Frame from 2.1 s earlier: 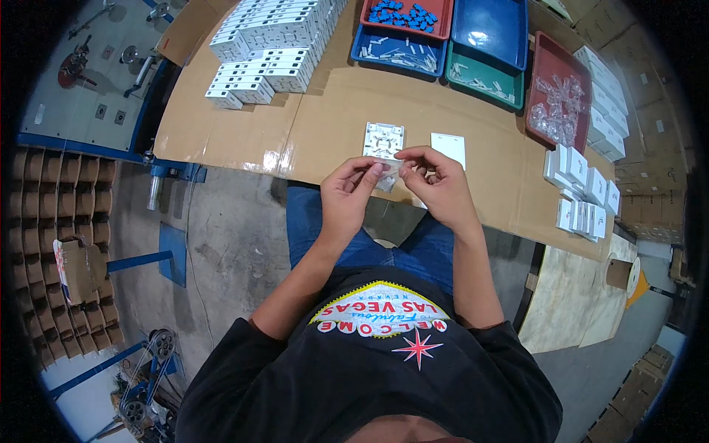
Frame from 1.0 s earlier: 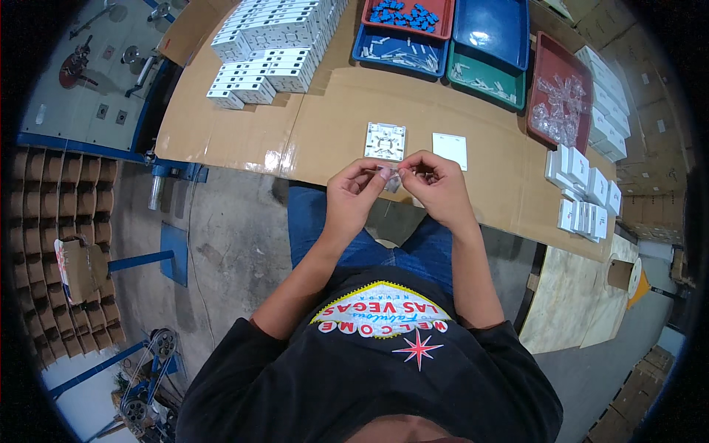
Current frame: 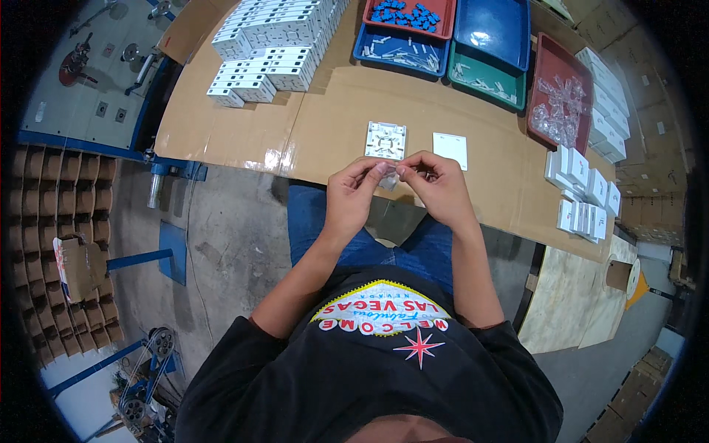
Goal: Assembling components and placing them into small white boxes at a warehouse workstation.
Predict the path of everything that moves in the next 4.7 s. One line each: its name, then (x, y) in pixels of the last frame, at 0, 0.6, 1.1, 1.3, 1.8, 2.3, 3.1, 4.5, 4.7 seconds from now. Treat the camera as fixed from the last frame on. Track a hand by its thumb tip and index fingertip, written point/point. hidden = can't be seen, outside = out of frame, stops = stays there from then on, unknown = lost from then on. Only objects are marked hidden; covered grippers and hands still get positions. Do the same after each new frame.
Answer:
small clear bag of parts: (389, 178) (387, 175) (384, 180) (388, 185) (391, 172) (394, 180) (385, 145) stops
left hand: (383, 167)/(391, 161) (379, 161)/(386, 154) (374, 162)/(384, 160) (380, 164)/(390, 163) (386, 174)/(391, 167) (383, 186)/(384, 169) (378, 146)/(378, 136) (378, 151)/(372, 148) (377, 151)/(370, 147)
right hand: (400, 170)/(399, 168) (396, 169)/(398, 165) (398, 173)/(401, 173) (398, 173)/(400, 173) (407, 166)/(408, 163) (409, 177)/(403, 172) (394, 153)/(394, 147) (397, 158)/(396, 155) (395, 155)/(394, 154)

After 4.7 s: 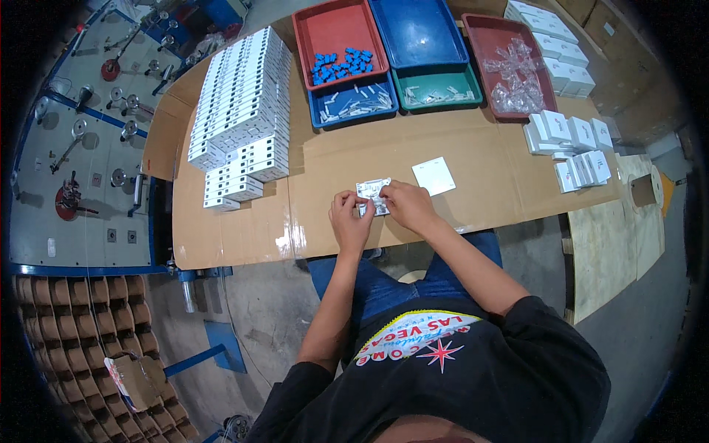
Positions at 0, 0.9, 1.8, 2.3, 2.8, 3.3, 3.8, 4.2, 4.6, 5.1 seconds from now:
small blue connector: hidden hidden hidden hidden hidden hidden (368, 40) (384, 86) (410, 128) (393, 158)
left hand: (371, 203)/(364, 202) (368, 200)/(359, 197) (388, 212)/(365, 185) (387, 213)/(378, 198) (389, 215)/(365, 189) (394, 215)/(363, 185) (395, 214)/(365, 184) (393, 213)/(362, 184) (389, 212)/(348, 183) (391, 210)/(357, 184)
right hand: (388, 201)/(386, 200) (384, 211)/(387, 200) (397, 208)/(391, 193) (395, 209)/(391, 189) (400, 186)/(396, 173) (377, 52)/(368, 47) (372, 48)/(365, 36) (400, 92)/(387, 75) (417, 135)/(410, 112) (394, 162)/(393, 148)

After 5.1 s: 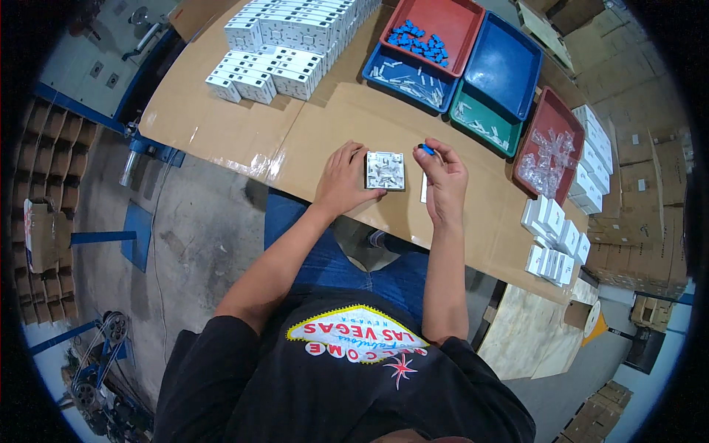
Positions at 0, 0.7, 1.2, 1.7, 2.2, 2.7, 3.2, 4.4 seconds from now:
white plastic box base: (385, 171) (383, 171) (381, 172) (380, 172) (379, 170) (385, 168) (372, 159) (384, 194)
white square box lid: (424, 188) (424, 188) (424, 188) (424, 188) (424, 188) (434, 186) (456, 190) (411, 195)
small blue connector: (427, 150) (389, 154) (375, 156) (374, 155) (374, 155) (374, 155) (361, 150) (390, 169)
left hand: (380, 192)/(365, 150) (382, 192)/(368, 149) (382, 191)/(369, 150) (380, 191)/(369, 150) (373, 188)/(368, 152) (379, 188)/(367, 149) (362, 165)/(359, 147) (375, 170)/(403, 165)
right hand: (421, 153)/(427, 141) (388, 163)/(391, 145) (383, 166)/(380, 153) (380, 170)/(377, 157) (375, 182)/(376, 158) (435, 193)/(453, 191) (460, 185)/(456, 176) (400, 213)/(415, 168)

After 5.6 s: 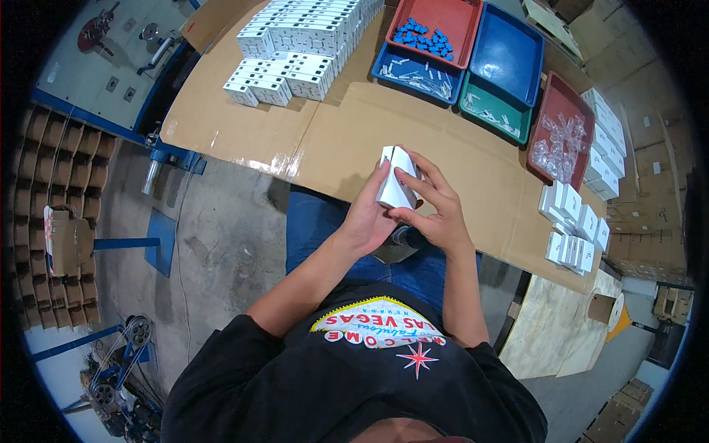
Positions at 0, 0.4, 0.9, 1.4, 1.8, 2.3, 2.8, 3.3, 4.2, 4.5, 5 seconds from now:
white plastic box base: (387, 173) (391, 173) (392, 164) (392, 159) (382, 181) (392, 187) (393, 191) (393, 189) (393, 190) (392, 187) (401, 154)
white square box lid: (400, 181) (406, 185) (394, 188) (396, 185) (385, 183) (409, 200) (412, 199) (411, 197) (408, 197) (405, 197) (398, 181)
small blue connector: hidden hidden hidden hidden hidden hidden (402, 173) (403, 171) hidden hidden (379, 148)
left hand: (382, 164)/(407, 161) (402, 181)/(407, 166) (379, 195)/(385, 171) (380, 191)/(384, 171) (375, 183)/(378, 169) (381, 179)/(407, 182) (382, 177)/(415, 185) (383, 175)/(416, 185) (381, 177)/(411, 186) (379, 178)/(408, 183) (379, 185)/(393, 177)
right hand: (392, 216)/(396, 173) (400, 215)/(410, 169) (402, 216)/(412, 183) (407, 211)/(417, 190) (393, 216)/(424, 162) (400, 232)/(415, 170) (405, 229)/(416, 176) (403, 229)/(414, 177) (401, 230)/(410, 179) (398, 232)/(406, 179) (400, 205)/(417, 179)

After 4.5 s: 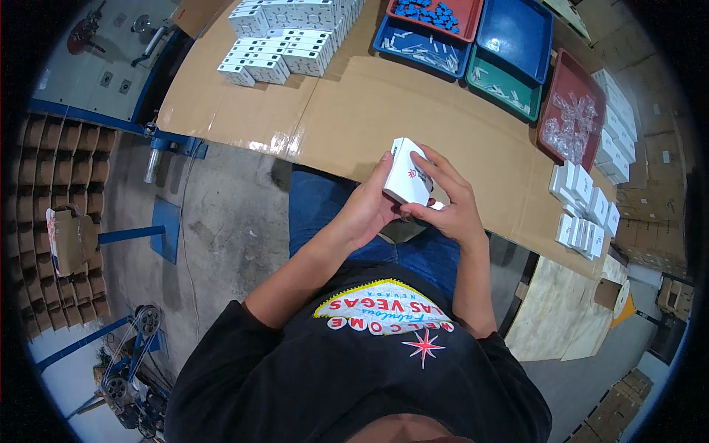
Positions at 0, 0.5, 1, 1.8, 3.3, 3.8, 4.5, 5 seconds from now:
white plastic box base: (397, 164) (406, 129) (404, 143) (387, 171) (391, 157) (387, 164) stops
white square box lid: (411, 175) (400, 158) (394, 161) (381, 186) (403, 178) stops
small blue connector: hidden (382, 123) (371, 127) (344, 160) (399, 146) (393, 149) (396, 147) (394, 143)
left hand: (383, 154)/(414, 160) (383, 162)/(398, 154) (374, 167)/(389, 154) (371, 197)/(377, 165) (376, 150)/(405, 133) (372, 146)/(405, 133) (375, 150)/(406, 137) (401, 179)/(402, 153)
right hand: (404, 211)/(412, 156) (406, 183)/(423, 155) (395, 192)/(425, 198) (390, 206)/(418, 156) (398, 206)/(421, 143) (398, 207)/(421, 144) (398, 207)/(418, 142) (400, 204)/(417, 140)

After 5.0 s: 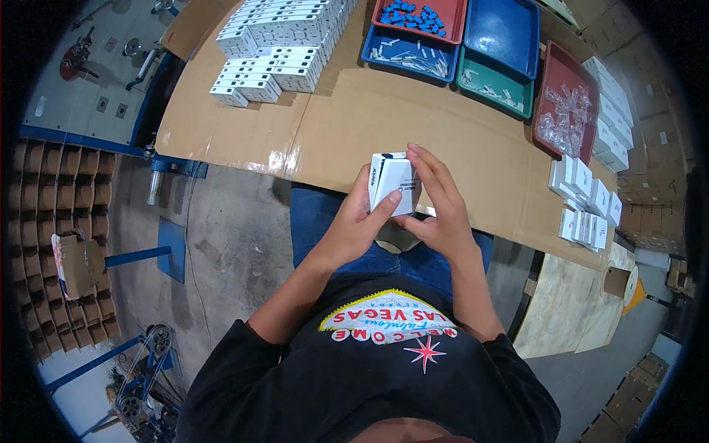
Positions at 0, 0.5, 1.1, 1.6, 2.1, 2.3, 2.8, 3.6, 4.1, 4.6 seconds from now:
white plastic box base: (378, 177) (394, 152) (376, 147) (373, 149) (391, 164) (389, 164) (394, 184) (407, 189) (406, 198) (406, 181)
white square box lid: (395, 186) (394, 184) (374, 174) (372, 176) (385, 189) (384, 188) (394, 198) (407, 202) (406, 210) (406, 193)
small blue connector: (387, 156) (368, 155) (341, 149) (338, 154) (352, 164) (349, 166) (366, 187) (380, 192) (379, 199) (384, 181)
left hand: (396, 192)/(396, 165) (381, 193)/(380, 162) (358, 180)/(365, 158) (354, 180)/(358, 158) (372, 197)/(378, 170) (375, 196)/(377, 169) (391, 211)/(389, 180) (390, 206)/(384, 178) (389, 211)/(384, 183) (392, 193)/(387, 174)
right hand: (398, 216)/(409, 152) (409, 201)/(410, 185) (399, 206)/(406, 181) (403, 198)/(409, 173) (390, 208)/(413, 163) (390, 206)/(406, 165) (415, 202)/(416, 173) (423, 206)/(427, 174) (413, 218)/(422, 181) (416, 194)/(419, 176)

